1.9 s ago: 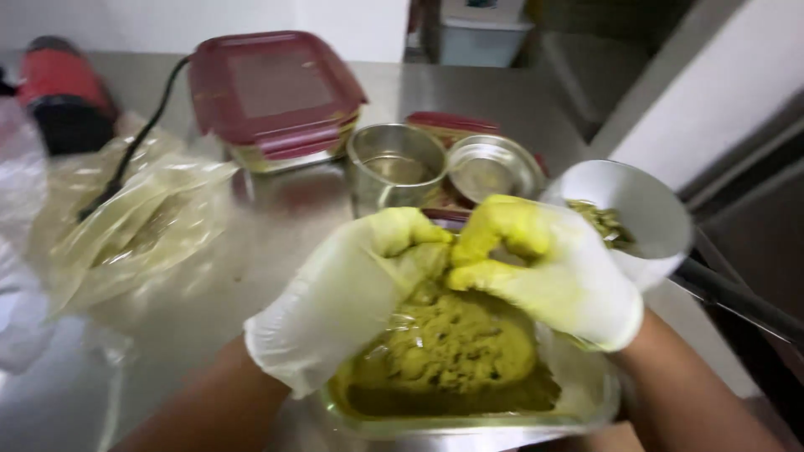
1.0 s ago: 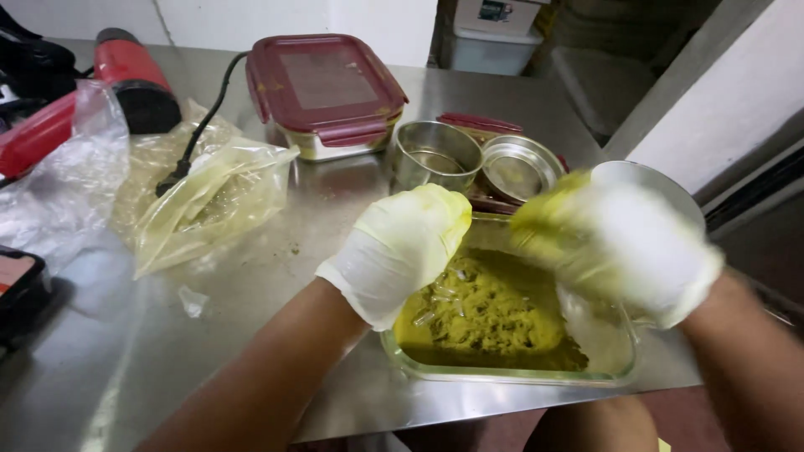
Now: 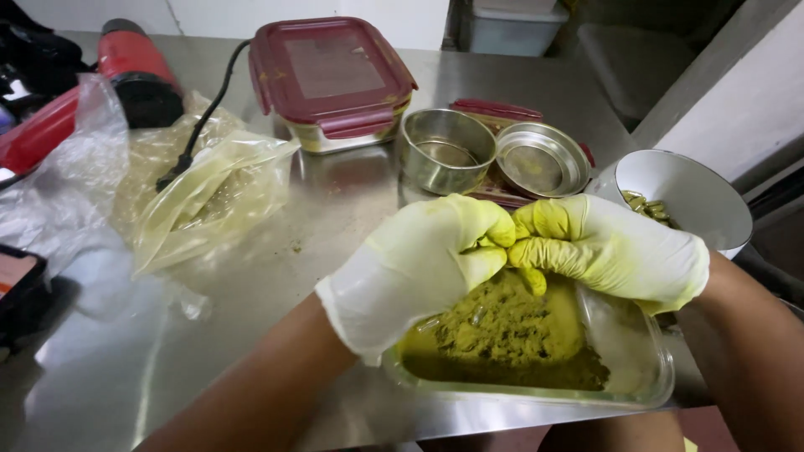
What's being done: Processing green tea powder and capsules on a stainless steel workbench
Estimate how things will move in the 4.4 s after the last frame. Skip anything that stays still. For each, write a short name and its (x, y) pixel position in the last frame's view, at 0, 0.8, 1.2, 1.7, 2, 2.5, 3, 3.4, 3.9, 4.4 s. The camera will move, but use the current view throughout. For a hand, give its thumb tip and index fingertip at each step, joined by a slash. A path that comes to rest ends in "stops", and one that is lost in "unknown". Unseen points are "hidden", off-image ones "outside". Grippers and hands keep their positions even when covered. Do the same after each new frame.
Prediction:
left hand: (496, 257)/(511, 236) (474, 267)/(481, 264) (494, 294)/(501, 287) (497, 306)/(513, 305) (488, 292)/(496, 285) (449, 283)/(451, 288) (431, 336)/(431, 329) (444, 302)/(442, 300) (449, 287)/(453, 278) (441, 312)/(446, 294)
right hand: (514, 256)/(496, 261) (577, 280)/(567, 294) (570, 270)/(571, 288) (567, 273)/(579, 294) (566, 279)/(569, 289) (564, 304)/(549, 302) (553, 311)/(548, 311) (551, 308)/(547, 308) (549, 308)/(546, 309) (553, 296)/(545, 303)

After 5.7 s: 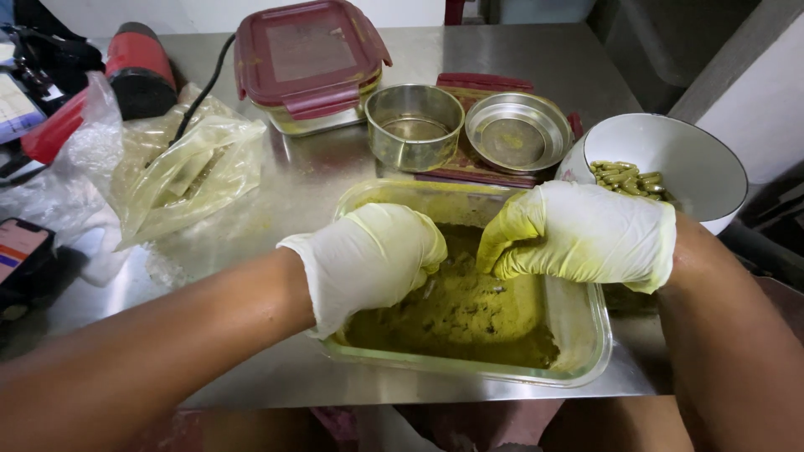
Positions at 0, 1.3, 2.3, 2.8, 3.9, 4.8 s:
green powder capsule: hidden (455, 213) (449, 213) (445, 208) (441, 211) (438, 217)
left hand: (386, 294)/(401, 287) (441, 223)/(445, 200) (435, 226)/(431, 209) (438, 220)/(434, 211) (430, 224)/(424, 217) (431, 225)/(427, 214)
right hand: (492, 269)/(490, 277) (470, 219)/(469, 203) (456, 219)/(460, 209) (452, 205)/(451, 203) (464, 210)/(450, 207) (460, 214)/(447, 215)

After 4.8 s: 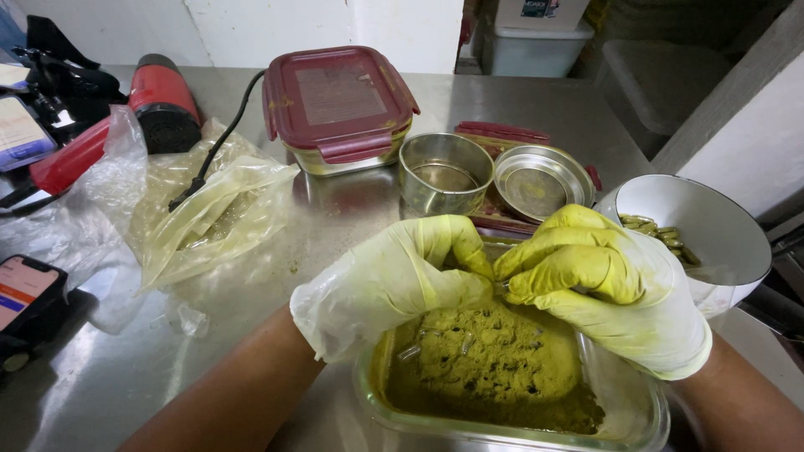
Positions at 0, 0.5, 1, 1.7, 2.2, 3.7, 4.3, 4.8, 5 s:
green powder capsule: (499, 288) (500, 283) (500, 285) (506, 280) (509, 281) (511, 276) stops
left hand: (486, 293)/(483, 282) (488, 282)/(478, 275) (491, 278)/(481, 270) (495, 278)/(482, 269) (497, 279)/(485, 272) (498, 280)/(508, 268) (499, 277)/(501, 270) (498, 269)/(504, 271) (502, 275)/(509, 282)
right hand: (530, 291)/(509, 288) (522, 292)/(512, 288) (524, 297)/(514, 293) (537, 296)/(522, 285) (528, 302)/(519, 286) (517, 292)/(525, 273) (520, 294)/(527, 277) (513, 304)/(516, 285) (514, 299)/(515, 282)

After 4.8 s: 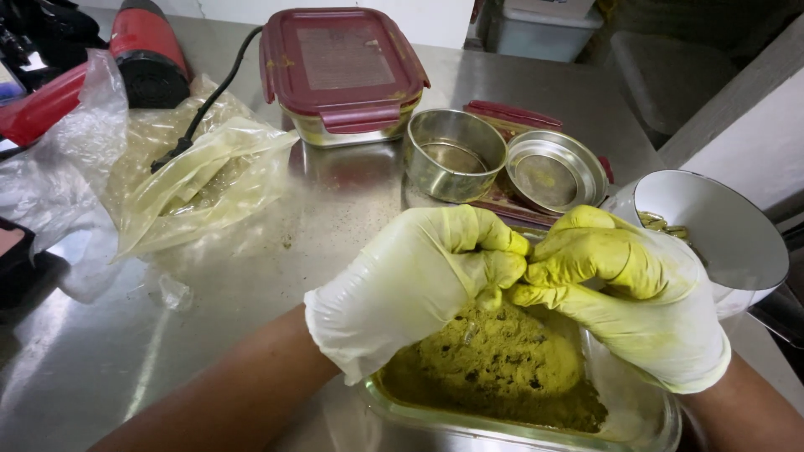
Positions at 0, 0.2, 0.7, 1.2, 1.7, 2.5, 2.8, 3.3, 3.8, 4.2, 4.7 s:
green powder capsule: (525, 271) (529, 269) (704, 203) hidden hidden hidden hidden hidden hidden hidden hidden
left hand: (512, 262)/(519, 265) (517, 270)/(523, 278) (463, 263)/(453, 274) (458, 232)/(465, 226) (465, 227)/(459, 226) (490, 280)/(480, 278) (479, 281)/(477, 283) (479, 287)/(489, 280) (454, 306)/(453, 290) (479, 350)/(479, 344) (491, 387)/(477, 374)
right hand: (530, 302)/(534, 282) (532, 298)/(534, 279) (712, 224)/(697, 220) (519, 301)/(496, 274) (453, 299)/(460, 285) (496, 290)/(488, 269) (501, 290)/(494, 276) (504, 297)/(491, 274) (521, 305)/(506, 307) (521, 268)/(505, 268) (527, 254)/(512, 248)

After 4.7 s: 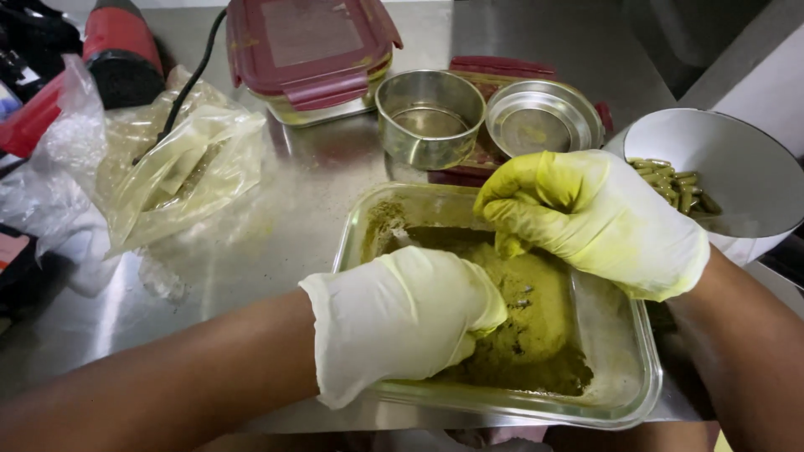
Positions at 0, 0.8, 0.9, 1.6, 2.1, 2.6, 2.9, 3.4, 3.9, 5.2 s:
left hand: (472, 349)/(462, 338) (490, 335)/(485, 333) (482, 324)/(475, 316) (433, 341)/(428, 335) (455, 283)/(483, 265) (439, 322)/(457, 300) (453, 320)/(467, 299) (438, 275)/(454, 264) (428, 263)/(442, 260) (382, 352)/(422, 322)
right hand: (492, 212)/(479, 207) (495, 209)/(481, 208) (494, 209)/(481, 210) (494, 207)/(479, 209) (494, 204)/(478, 207) (491, 196)/(482, 205) (493, 194)/(482, 205) (505, 179)/(492, 182) (500, 193)/(490, 207) (491, 267)/(472, 249)

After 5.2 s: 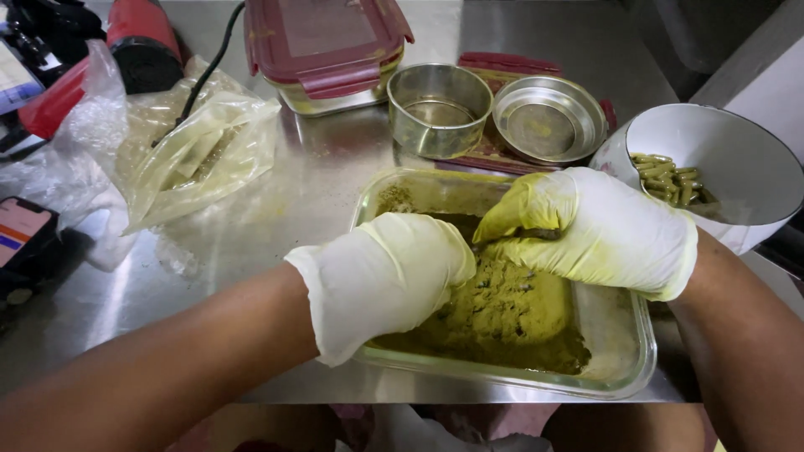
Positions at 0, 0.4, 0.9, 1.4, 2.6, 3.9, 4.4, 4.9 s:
green powder capsule: hidden (476, 234) (476, 205) (474, 211) (484, 212) (490, 227) hidden hidden
left hand: (388, 335)/(427, 309) (445, 247)/(463, 242) (452, 209)/(462, 190) (455, 216)/(462, 199) (462, 208)/(468, 195) (449, 228)/(448, 238) (434, 195)/(437, 195) (421, 178)/(416, 182)
right hand: (497, 251)/(478, 234) (497, 230)/(478, 213) (493, 217)/(494, 194) (486, 223)/(491, 202) (491, 232)/(496, 211) (515, 232)/(517, 234) (694, 150)/(702, 132) (419, 245)/(426, 231)

